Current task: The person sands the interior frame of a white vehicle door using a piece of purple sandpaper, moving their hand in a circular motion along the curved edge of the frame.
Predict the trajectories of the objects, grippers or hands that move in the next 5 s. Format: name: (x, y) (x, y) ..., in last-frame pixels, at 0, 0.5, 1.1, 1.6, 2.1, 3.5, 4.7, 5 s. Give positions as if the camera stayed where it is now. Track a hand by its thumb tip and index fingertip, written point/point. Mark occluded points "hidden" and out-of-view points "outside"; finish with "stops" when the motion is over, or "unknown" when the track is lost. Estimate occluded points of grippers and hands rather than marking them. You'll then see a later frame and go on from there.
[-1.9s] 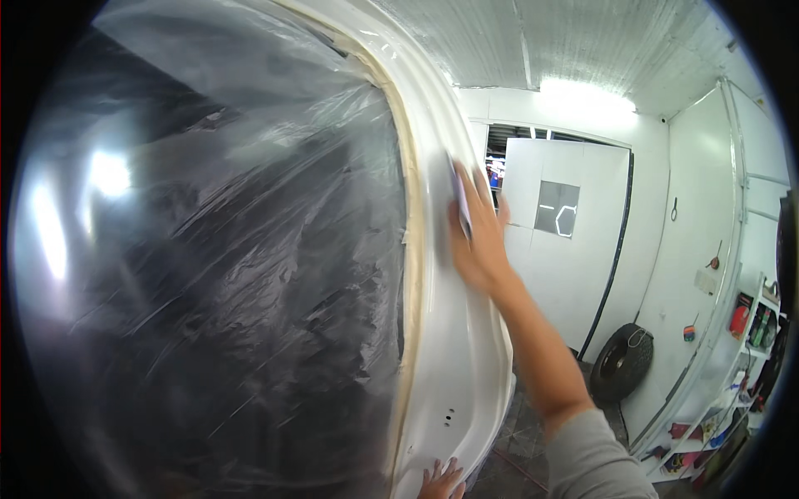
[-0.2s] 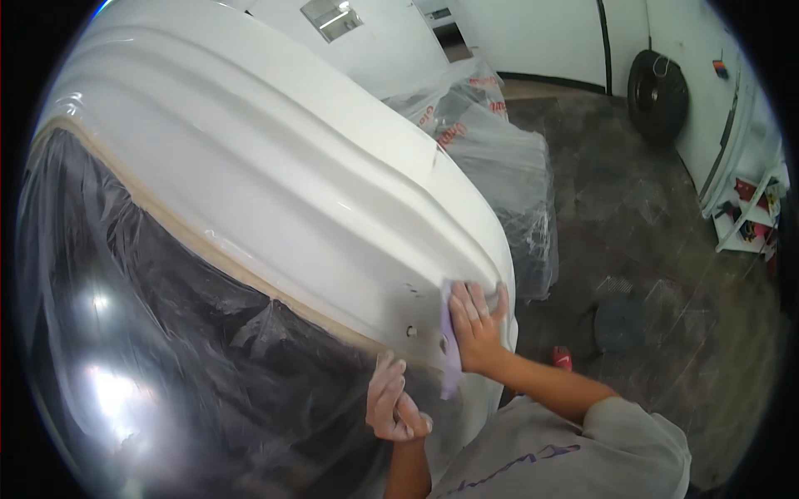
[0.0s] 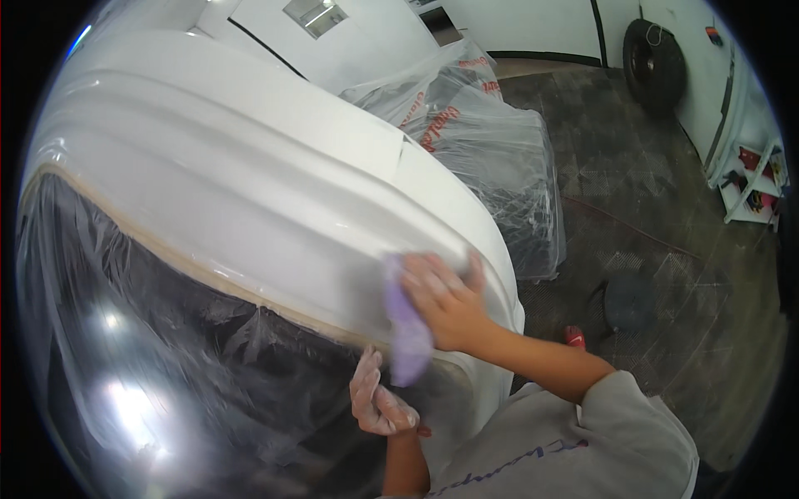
purple sandpaper: (407, 322) (462, 343) (428, 296) (413, 274) (335, 199) (122, 75) (96, 134) (84, 105)
left hand: (379, 394)/(374, 373) (378, 402)/(370, 377) (500, 333)/(489, 311) (494, 349)/(489, 335) (507, 352)/(506, 336) (490, 353)/(492, 336) (453, 372)/(450, 356) (449, 379)/(445, 368)
right hand: (415, 310)/(407, 275) (462, 331)/(453, 305) (447, 295)/(428, 266) (412, 242)/(367, 182) (335, 180)/(260, 125) (145, 76)/(101, 76) (136, 111)/(72, 102) unknown

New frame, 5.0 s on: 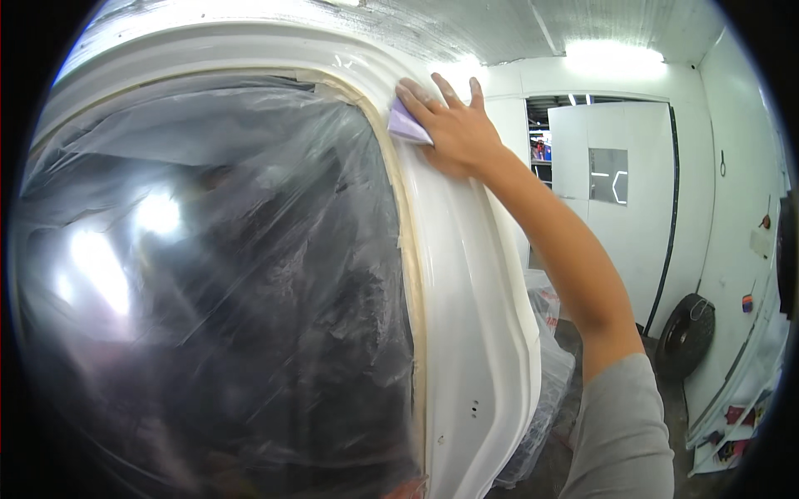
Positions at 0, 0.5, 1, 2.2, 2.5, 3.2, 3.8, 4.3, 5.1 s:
purple sandpaper: (407, 122) (438, 184) (474, 383) (372, 218) (435, 347) (378, 141) (529, 470) (554, 450) (490, 447)
left hand: outside/(415, 491) outside/(423, 494) (408, 463)/(414, 445) outside outside outside (465, 253)/(459, 200) (490, 431)/(473, 400) (487, 472)/(477, 452)
right hand: (433, 154)/(417, 101) (456, 199)/(432, 141) (486, 363)/(484, 324) (407, 234)/(420, 194) (452, 317)/(451, 278) (409, 173)/(410, 132) (522, 469)/(518, 446) (554, 454)/(546, 447) (516, 439)/(514, 442)

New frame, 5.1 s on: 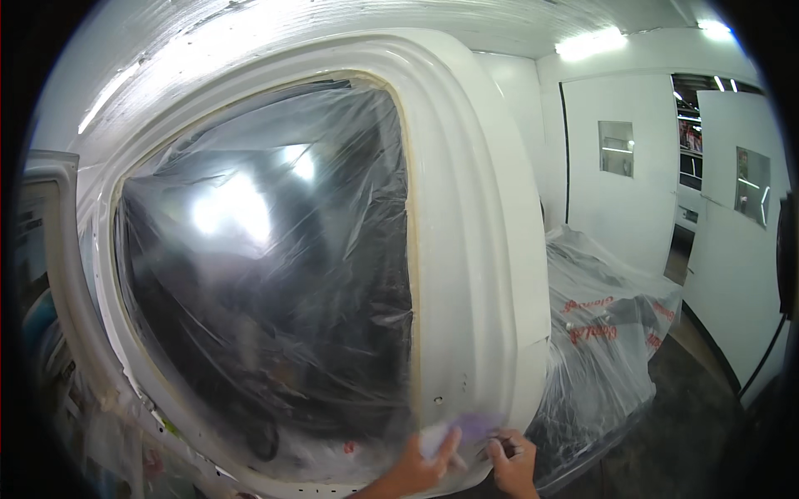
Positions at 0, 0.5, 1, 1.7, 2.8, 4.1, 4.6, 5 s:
purple sandpaper: (464, 432) (458, 199) (449, 180) (462, 122) (422, 63) (430, 82) (450, 83) (422, 57)
left hand: (445, 452)/(455, 429) (452, 218)/(439, 169) (464, 181)/(440, 150) (479, 119)/(441, 108) (443, 78)/(408, 61) (449, 89)/(409, 78) (462, 91)/(419, 75) (435, 69)/(391, 62)
right hand: (490, 439)/(490, 441) (527, 391)/(528, 390) (523, 390)/(527, 386) (532, 393)/(534, 393) (529, 398)/(530, 396) (531, 393)/(532, 395) (534, 390)/(534, 390) (531, 397)/(532, 395)

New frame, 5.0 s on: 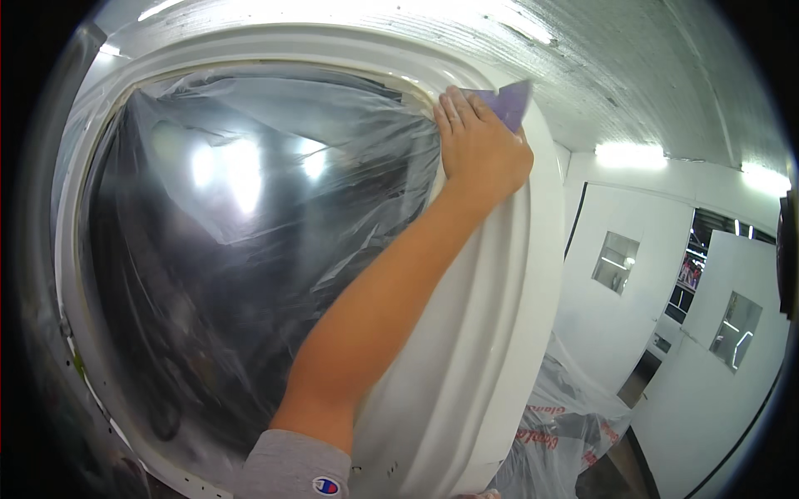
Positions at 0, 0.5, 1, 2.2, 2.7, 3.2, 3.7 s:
purple sandpaper: (504, 106) (530, 204) (479, 112) (559, 453) (416, 370) (476, 193) (481, 170)
left hand: (512, 126)/(469, 97) (532, 200)/(492, 164) (512, 143)/(486, 124) (489, 417)/(499, 384) (475, 108)/(467, 76) (394, 39)/(388, 21) (390, 33)/(383, 34)
right hand: outside/(468, 498) (471, 498)/(474, 495) (467, 497)/(467, 496) (527, 460)/(528, 443) (426, 391)/(458, 351) (458, 200)/(487, 171) (461, 174)/(485, 152)

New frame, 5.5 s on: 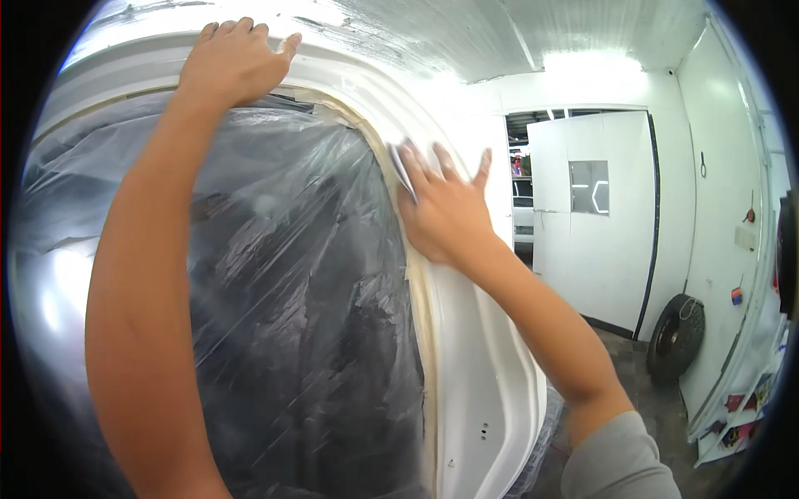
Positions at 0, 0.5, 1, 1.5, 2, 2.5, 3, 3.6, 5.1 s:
purple sandpaper: (402, 172) (521, 204) (411, 224) (407, 162) (397, 135) (526, 447) (513, 490) (497, 474) (504, 322)
left hand: (290, 42)/(256, 30) (404, 136)/(378, 102) (513, 341)/(470, 302) (527, 370)/(492, 335) (519, 382)/(491, 344) (458, 299)/(444, 252) (496, 350)/(483, 309) (503, 488)/(474, 458) (519, 436)/(522, 416)
right hand: (401, 186)/(405, 138) (514, 240)/(502, 216) (435, 233)/(419, 181) (415, 187)/(410, 147) (419, 178)/(414, 145) (510, 469)/(506, 445) outside/(513, 494) (499, 485)/(498, 474) (507, 311)/(489, 266)

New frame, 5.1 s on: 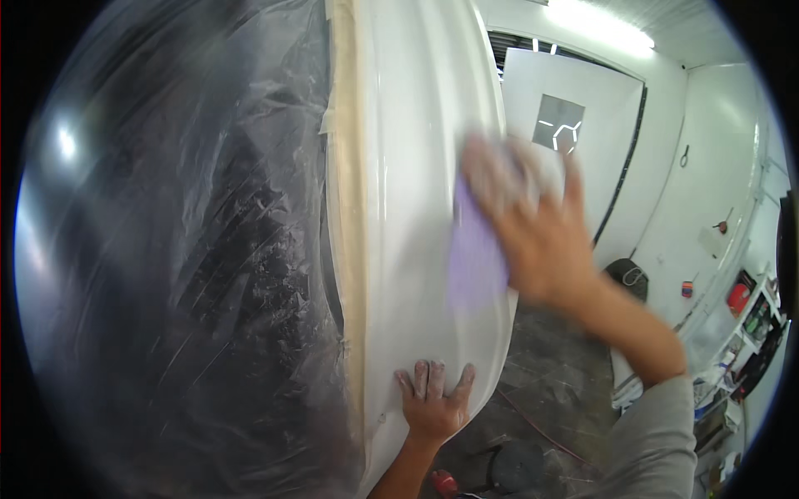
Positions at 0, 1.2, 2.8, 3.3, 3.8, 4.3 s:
purple sandpaper: (477, 243) outside (547, 284) (577, 268) (524, 225) outside
left hand: (465, 388)/(472, 366) (465, 394)/(481, 373) (459, 340)/(480, 290) (459, 157)/(442, 92) (519, 239)/(494, 247) outside
right hand: (482, 226)/(468, 150) outside (555, 252)/(510, 210) (558, 277)/(555, 248) (544, 236)/(519, 212) (507, 223)/(513, 184)

